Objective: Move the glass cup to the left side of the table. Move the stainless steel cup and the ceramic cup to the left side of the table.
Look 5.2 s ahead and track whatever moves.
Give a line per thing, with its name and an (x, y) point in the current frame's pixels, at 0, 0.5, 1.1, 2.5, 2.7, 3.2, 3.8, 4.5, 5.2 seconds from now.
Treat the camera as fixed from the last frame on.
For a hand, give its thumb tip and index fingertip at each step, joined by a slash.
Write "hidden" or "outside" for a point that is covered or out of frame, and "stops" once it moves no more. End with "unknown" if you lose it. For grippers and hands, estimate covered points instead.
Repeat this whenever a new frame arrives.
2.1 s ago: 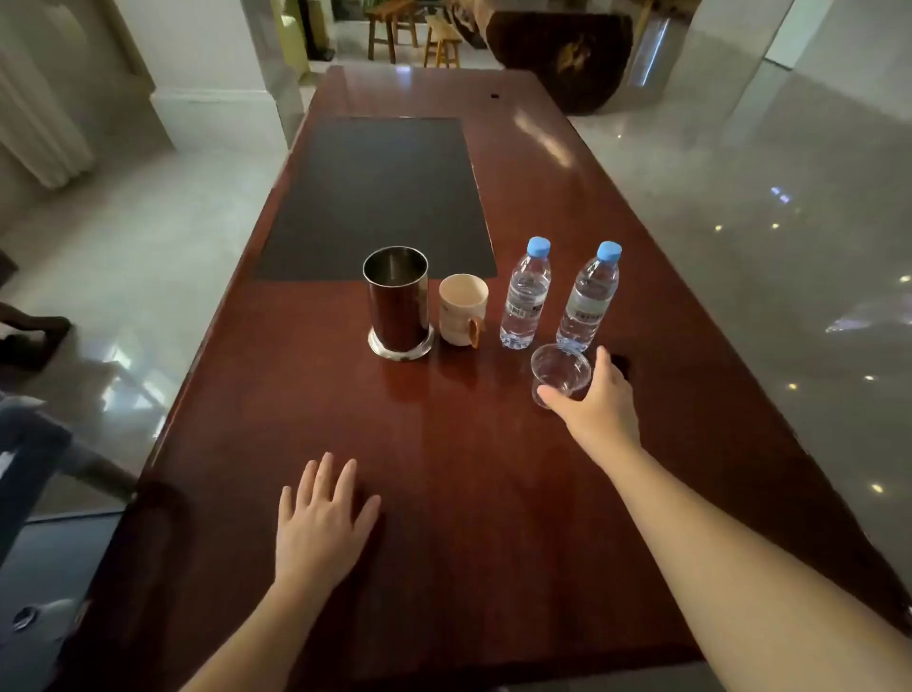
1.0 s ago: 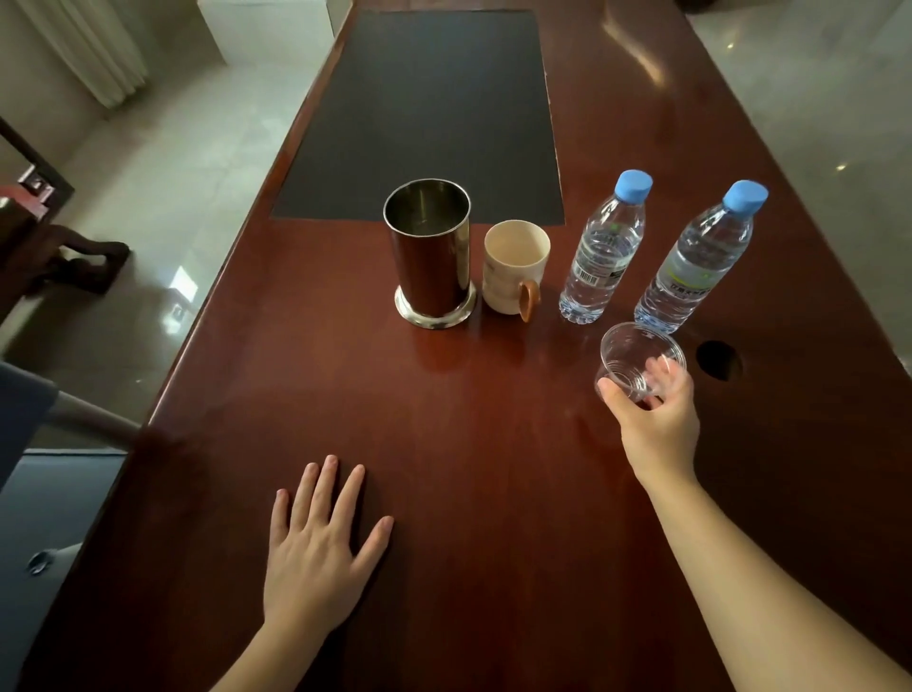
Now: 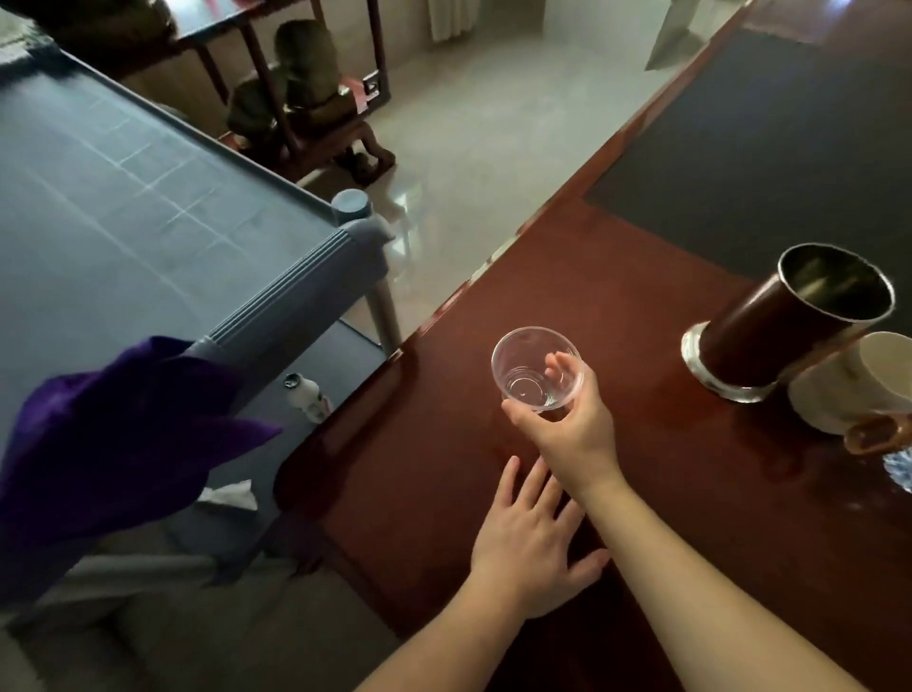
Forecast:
stainless steel cup: (781, 325) (781, 325) (781, 325) (781, 325) (786, 323) (767, 294) (499, 255) (366, 391) (369, 402)
cream ceramic mug with brown handle: (858, 385) (858, 385) (858, 385) (858, 385) (865, 383) (844, 360) (637, 275) (478, 308) (445, 345)
left hand: (606, 547)/(590, 474) (605, 547)/(592, 472) (612, 552)/(592, 479) (848, 353)/(755, 272) (844, 355)/(797, 274) (816, 319)/(775, 239) (532, 281)/(472, 210) (389, 422)/(317, 352) (391, 444)/(316, 368)
right hand: (506, 406)/(550, 355) (499, 413)/(542, 366) (584, 439)/(620, 380) outside/(887, 436) (891, 402)/(852, 428) (892, 385)/(870, 422) (680, 292)/(667, 314) (523, 304)/(520, 316) (484, 331)/(488, 343)

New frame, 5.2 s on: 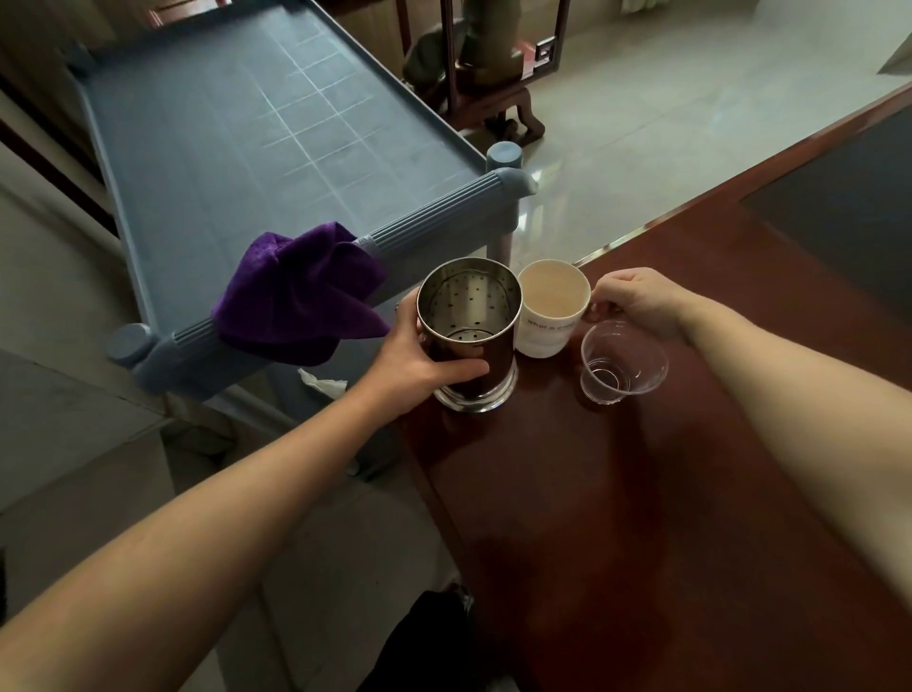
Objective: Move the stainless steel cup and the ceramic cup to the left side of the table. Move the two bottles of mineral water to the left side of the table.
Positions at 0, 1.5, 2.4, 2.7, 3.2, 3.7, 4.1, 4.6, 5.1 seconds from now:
stainless steel cup: (470, 332) (450, 312) stops
water bottle with blue cap: outside outside outside outside outside (776, 227) (650, 220) (653, 236) (657, 238)
water bottle with blue cap: outside outside outside outside outside outside (783, 223) (731, 229) (727, 227)
left hand: (480, 371)/(437, 290) outside outside outside outside (848, 231)/(792, 174) (700, 214)/(656, 168) (692, 242)/(660, 194) (712, 244)/(651, 187)
right hand: (591, 301)/(591, 314) outside outside outside outside outside (742, 211)/(797, 194) (697, 217)/(744, 205) (690, 226)/(744, 207)

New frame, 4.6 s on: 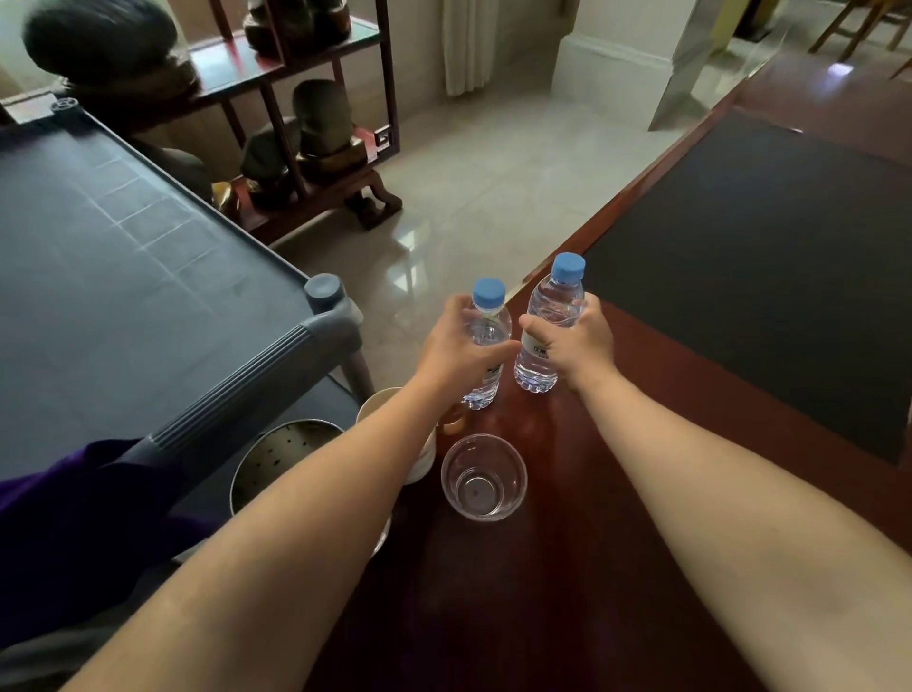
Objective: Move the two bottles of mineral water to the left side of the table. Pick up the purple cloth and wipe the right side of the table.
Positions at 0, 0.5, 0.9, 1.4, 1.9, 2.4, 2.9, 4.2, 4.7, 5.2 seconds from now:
purple cloth: (86, 535) (86, 535) (86, 535) (86, 535) (86, 535) (70, 539) (38, 484) outside outside outside
left hand: (519, 345)/(482, 303) (533, 350)/(472, 297) (510, 298)/(449, 277) (299, 392)/(245, 375) outside (23, 475)/(37, 528) outside outside outside/(712, 622) outside/(637, 630)
right hand: (520, 316)/(557, 298) (516, 326)/(558, 297) (560, 317)/(596, 290) (409, 350)/(436, 332) (91, 407)/(136, 419) (45, 440)/(83, 474) (52, 340)/(82, 384) outside outside outside

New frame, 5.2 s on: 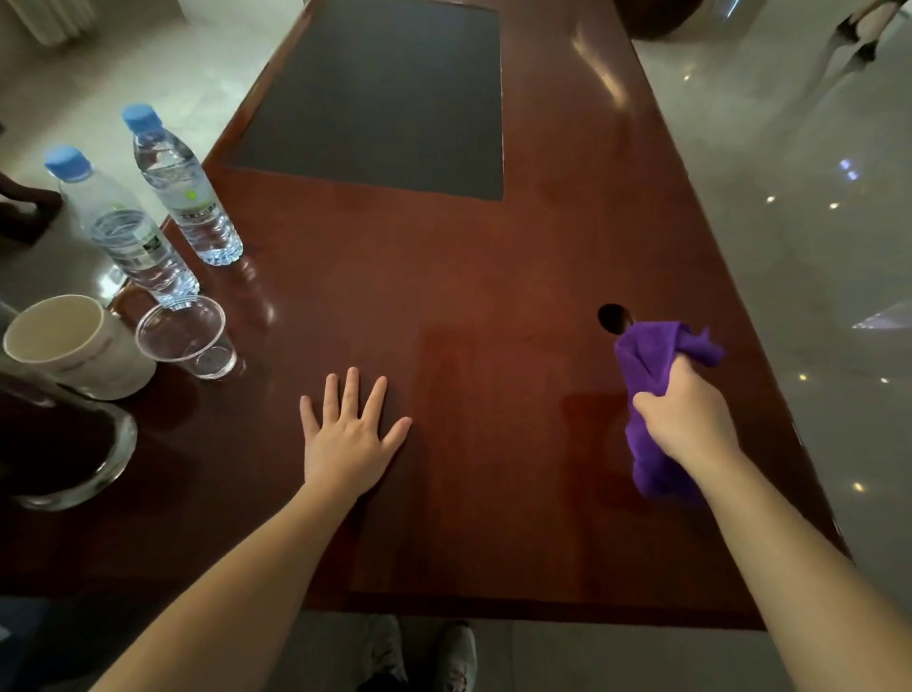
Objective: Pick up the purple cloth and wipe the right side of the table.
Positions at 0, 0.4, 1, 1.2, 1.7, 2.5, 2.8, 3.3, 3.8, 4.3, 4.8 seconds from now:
purple cloth: (664, 404) (595, 441) (569, 350) (497, 320) (573, 372) (439, 332) (466, 364) (539, 376) (412, 300) (549, 303) (391, 326)
right hand: (643, 396)/(659, 376) (566, 399)/(580, 386) (524, 329)/(558, 310) (456, 318)/(471, 293) (555, 367)/(565, 340) (402, 352)/(403, 323) (443, 380)/(440, 351) (519, 378)/(548, 344) (405, 293)/(393, 273) (544, 305)/(550, 286) (364, 339)/(357, 311)

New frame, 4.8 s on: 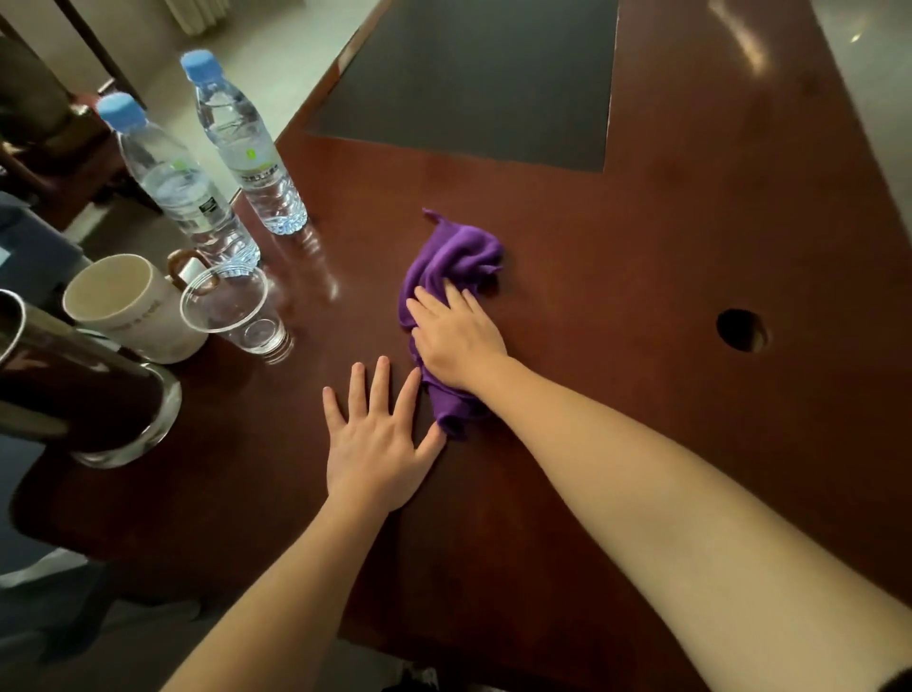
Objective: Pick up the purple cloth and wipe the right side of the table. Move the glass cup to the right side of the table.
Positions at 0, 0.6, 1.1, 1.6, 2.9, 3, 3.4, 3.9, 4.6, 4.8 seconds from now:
clear plastic cup: (234, 308) (234, 308) (234, 308) (234, 308) (234, 308) (234, 308) (234, 308) (247, 301) (564, 260) (637, 289)
purple cloth: (449, 314) (640, 271) (670, 311) (631, 483) (627, 529) stops
right hand: (418, 326)/(415, 293) (639, 263)/(652, 248) (663, 310)/(674, 289) (609, 500)/(616, 466) (356, 383)/(388, 315) (316, 368)/(350, 298) (224, 361)/(243, 279) (218, 339)/(257, 279) (533, 299)/(579, 249) (600, 321)/(651, 275)

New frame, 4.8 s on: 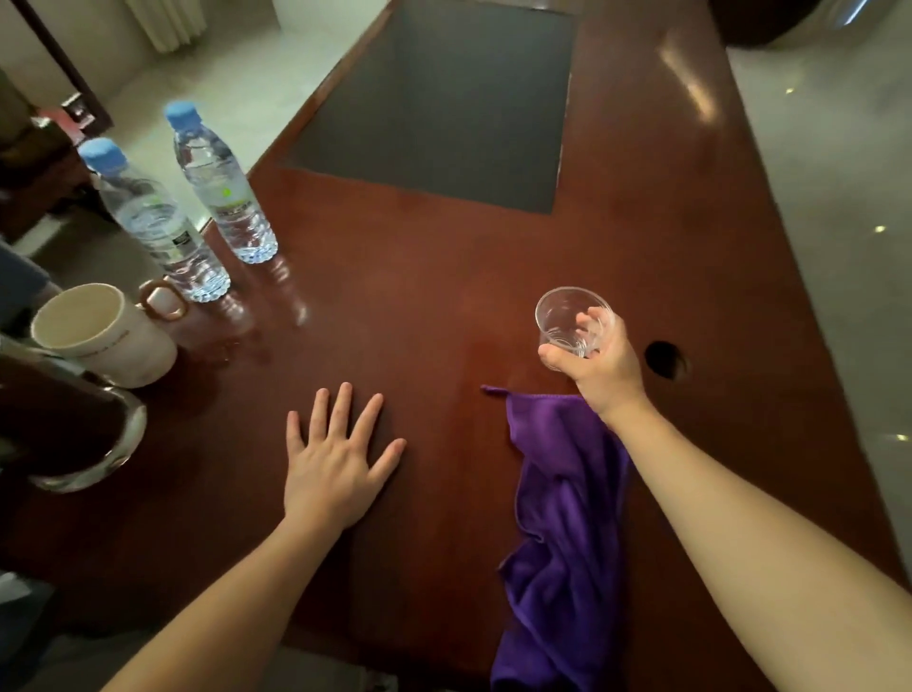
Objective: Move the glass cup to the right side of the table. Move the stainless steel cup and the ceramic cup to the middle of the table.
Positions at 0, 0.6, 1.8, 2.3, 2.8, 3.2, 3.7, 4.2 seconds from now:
clear plastic cup: (573, 322) (606, 348) (592, 358) stops
stainless steel cup: (60, 417) (60, 417) (60, 417) (60, 417) (60, 417) (30, 402) (25, 401) (31, 391)
cream ceramic mug with brown handle: (105, 335) (105, 335) (105, 335) (105, 335) (105, 335) (105, 335) (108, 330) (133, 327)
left hand: (398, 439)/(373, 392) (398, 440)/(372, 393) (236, 330)/(196, 298) outside outside (5, 430)/outside outside outside
right hand: (540, 351)/(585, 310) (572, 372)/(619, 335) (443, 321)/(470, 271) (132, 387)/(185, 307) (88, 387)/(168, 315) (37, 376)/(150, 306) (31, 367)/(138, 312) (75, 362)/(159, 316)

